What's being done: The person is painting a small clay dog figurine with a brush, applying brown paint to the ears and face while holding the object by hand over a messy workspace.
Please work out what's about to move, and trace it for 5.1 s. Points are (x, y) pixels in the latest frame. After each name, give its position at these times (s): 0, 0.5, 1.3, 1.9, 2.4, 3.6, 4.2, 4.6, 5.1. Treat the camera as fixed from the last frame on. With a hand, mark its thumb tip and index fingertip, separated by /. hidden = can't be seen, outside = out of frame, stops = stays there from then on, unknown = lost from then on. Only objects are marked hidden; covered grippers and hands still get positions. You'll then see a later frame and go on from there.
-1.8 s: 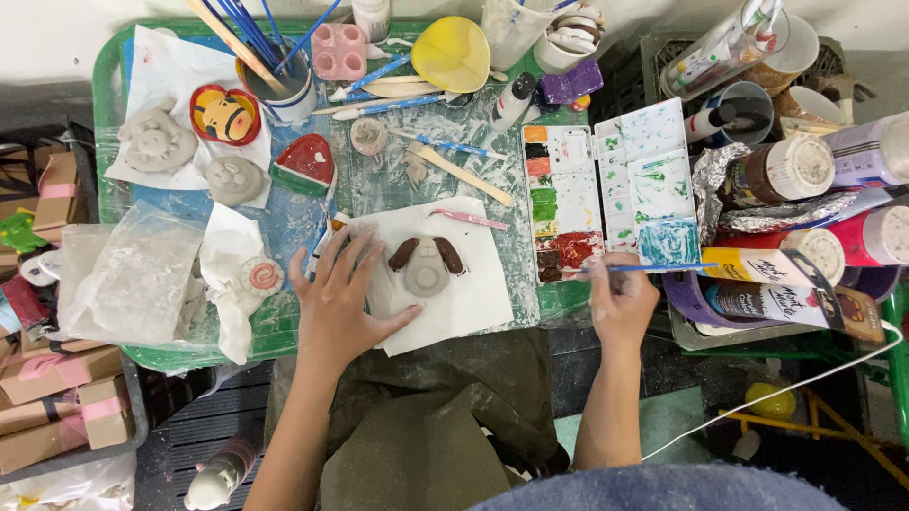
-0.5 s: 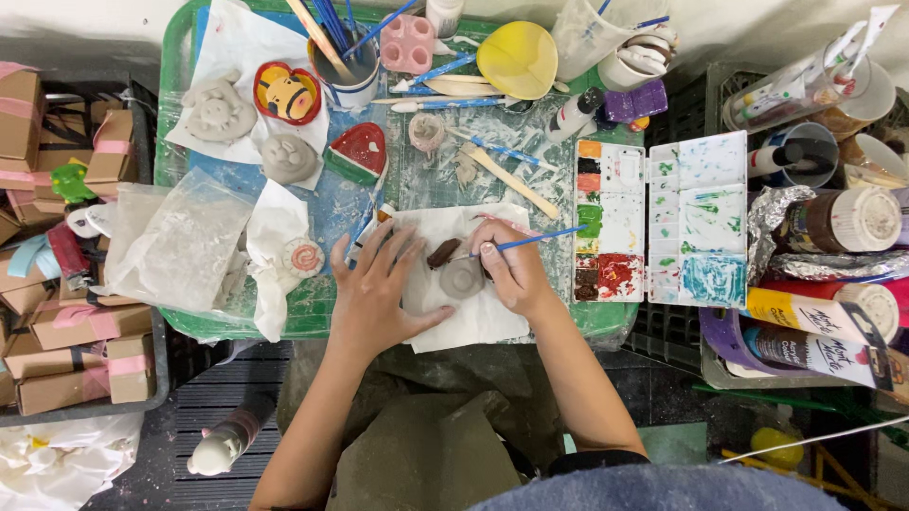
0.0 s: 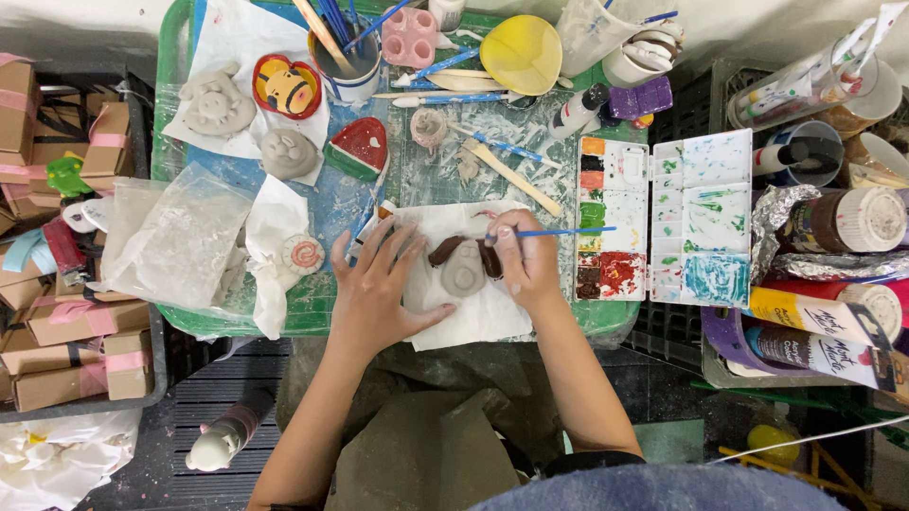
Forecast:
thin blue paintbrush: (551, 233) (537, 247) (539, 251) (545, 224) (535, 224) (542, 218) (543, 223) (522, 227) (522, 225)
right hand: (503, 225)/(495, 234) (495, 237)/(488, 242) (494, 238)/(487, 245) (500, 223)/(496, 228) (491, 225)/(488, 229) (500, 217)/(494, 221) (500, 223)/(492, 233) (478, 234)/(475, 241) (480, 232)/(476, 235)

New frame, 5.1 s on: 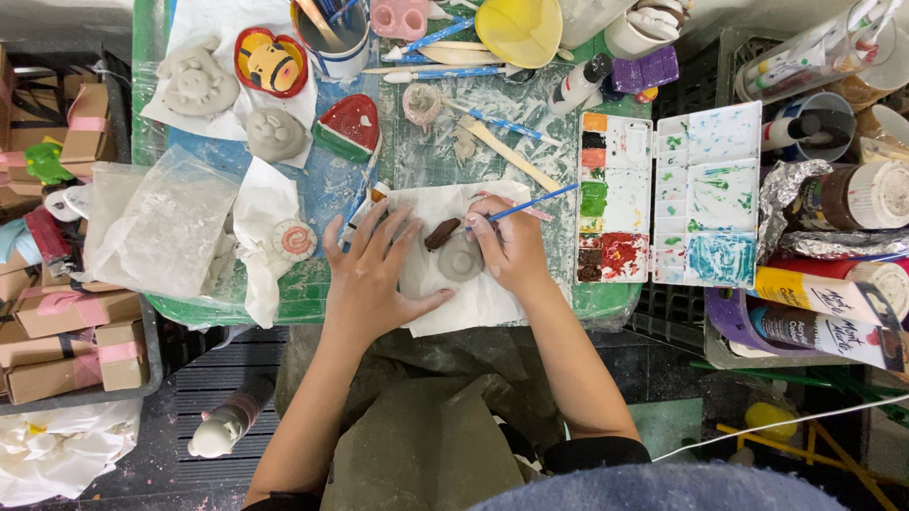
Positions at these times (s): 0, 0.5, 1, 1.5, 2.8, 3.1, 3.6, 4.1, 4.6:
thin blue paintbrush: (518, 209) (526, 209) (504, 227) (516, 187) (503, 159) (473, 152) (508, 147) stops
right hand: (474, 216)/(471, 220) (482, 212)/(479, 216) (467, 231)/(469, 229) (467, 211)/(465, 217) (471, 186)/(469, 189) (451, 184)/(449, 191) (482, 168)/(477, 176) stops

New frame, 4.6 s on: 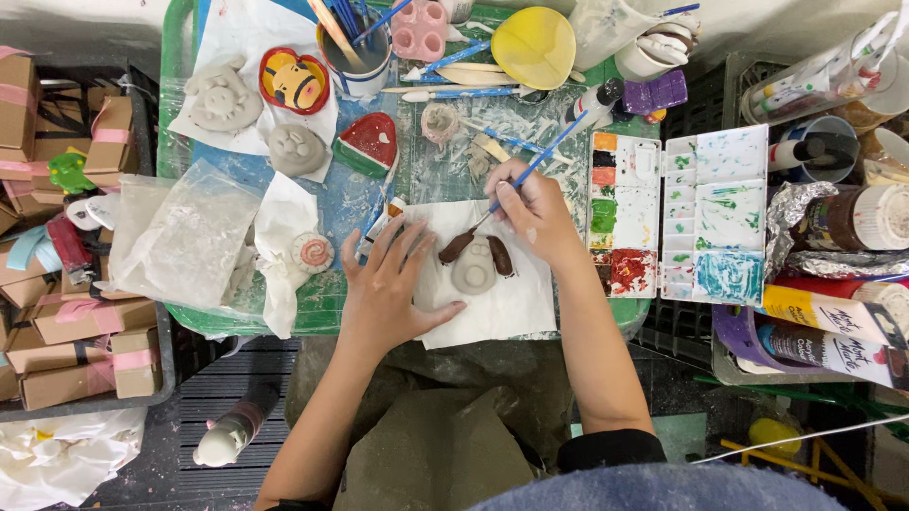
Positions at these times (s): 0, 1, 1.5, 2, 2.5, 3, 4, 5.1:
thin blue paintbrush: (528, 172) (518, 163) (523, 164) (518, 166) (525, 166) (528, 179) (494, 212) (480, 246)
right hand: (499, 185)/(491, 189) (491, 179)/(484, 179) (495, 177)/(488, 179) (492, 181)/(484, 182) (499, 175)/(490, 179) (494, 195)/(493, 209) (462, 234)/(464, 235) (452, 260)/(452, 254)

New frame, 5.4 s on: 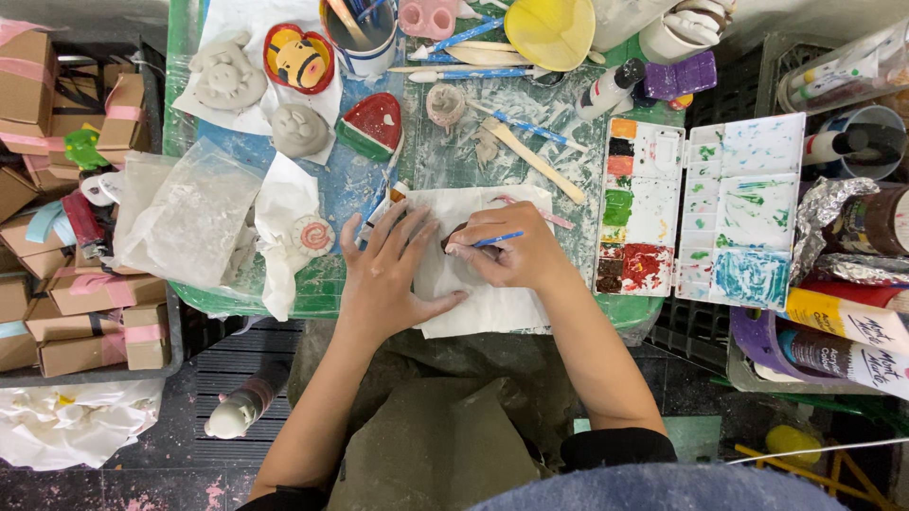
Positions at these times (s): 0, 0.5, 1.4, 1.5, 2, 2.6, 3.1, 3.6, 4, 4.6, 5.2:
thin blue paintbrush: (486, 241) (494, 238) (517, 223) (508, 226) (507, 221) (558, 198) (528, 234) (514, 242) (523, 240) (520, 239) (532, 236)
right hand: (456, 250)/(456, 248) (459, 246)/(460, 245) (477, 229)/(474, 229) (470, 235)/(467, 231) (468, 231)/(468, 230) (492, 203)/(493, 209) (481, 242)/(481, 240) (474, 246)/(476, 242) (480, 241)/(481, 238) (479, 240)/(480, 236) (485, 234)/(485, 234)

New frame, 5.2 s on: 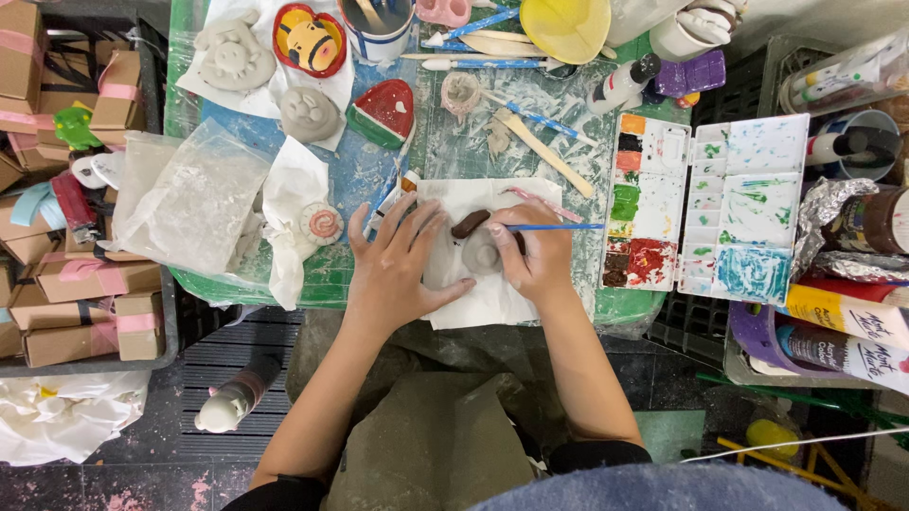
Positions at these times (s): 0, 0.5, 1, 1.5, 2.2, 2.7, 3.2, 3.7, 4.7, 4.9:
thin blue paintbrush: (543, 227) (538, 221) (537, 219) (560, 216) (564, 210) (555, 206) (545, 213) (552, 204) (552, 211) (560, 225)
right hand: (496, 224)/(496, 224) (495, 222)/(494, 222) (493, 223)/(492, 223) (507, 215)/(504, 221) (512, 211)/(508, 215) (510, 209)/(507, 211) (497, 222)/(494, 226) (504, 212)/(503, 214) (504, 214)/(503, 214) (513, 216)/(512, 218)

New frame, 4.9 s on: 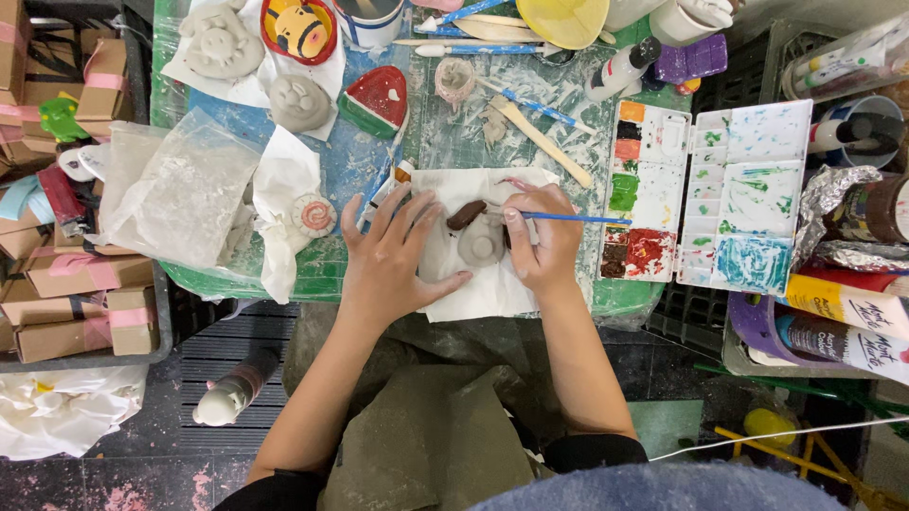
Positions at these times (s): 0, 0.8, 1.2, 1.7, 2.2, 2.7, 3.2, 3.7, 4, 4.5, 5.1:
thin blue paintbrush: (557, 217) (549, 216) (541, 220) (552, 225) (552, 225) (519, 226) (555, 217) (586, 287) (622, 305) (619, 294) (619, 285)
left hand: (468, 273)/(434, 212) (467, 274)/(434, 212) (466, 273)/(435, 213) (466, 273)/(433, 213) (467, 272)/(434, 212) (465, 273)/(432, 211) (465, 273)/(433, 213) (464, 272)/(434, 214) (461, 265)/(436, 245) (464, 285)/(451, 258) (437, 266)/(421, 242)
right hand: (509, 208)/(508, 210) (504, 206)/(503, 206) (500, 211)/(498, 212) (504, 208)/(500, 209) (496, 218)/(496, 218) (483, 223)/(484, 222) (511, 208)/(504, 207) (578, 252)/(557, 239) (607, 263)/(580, 250) (605, 261)/(575, 249) (599, 259)/(586, 248)

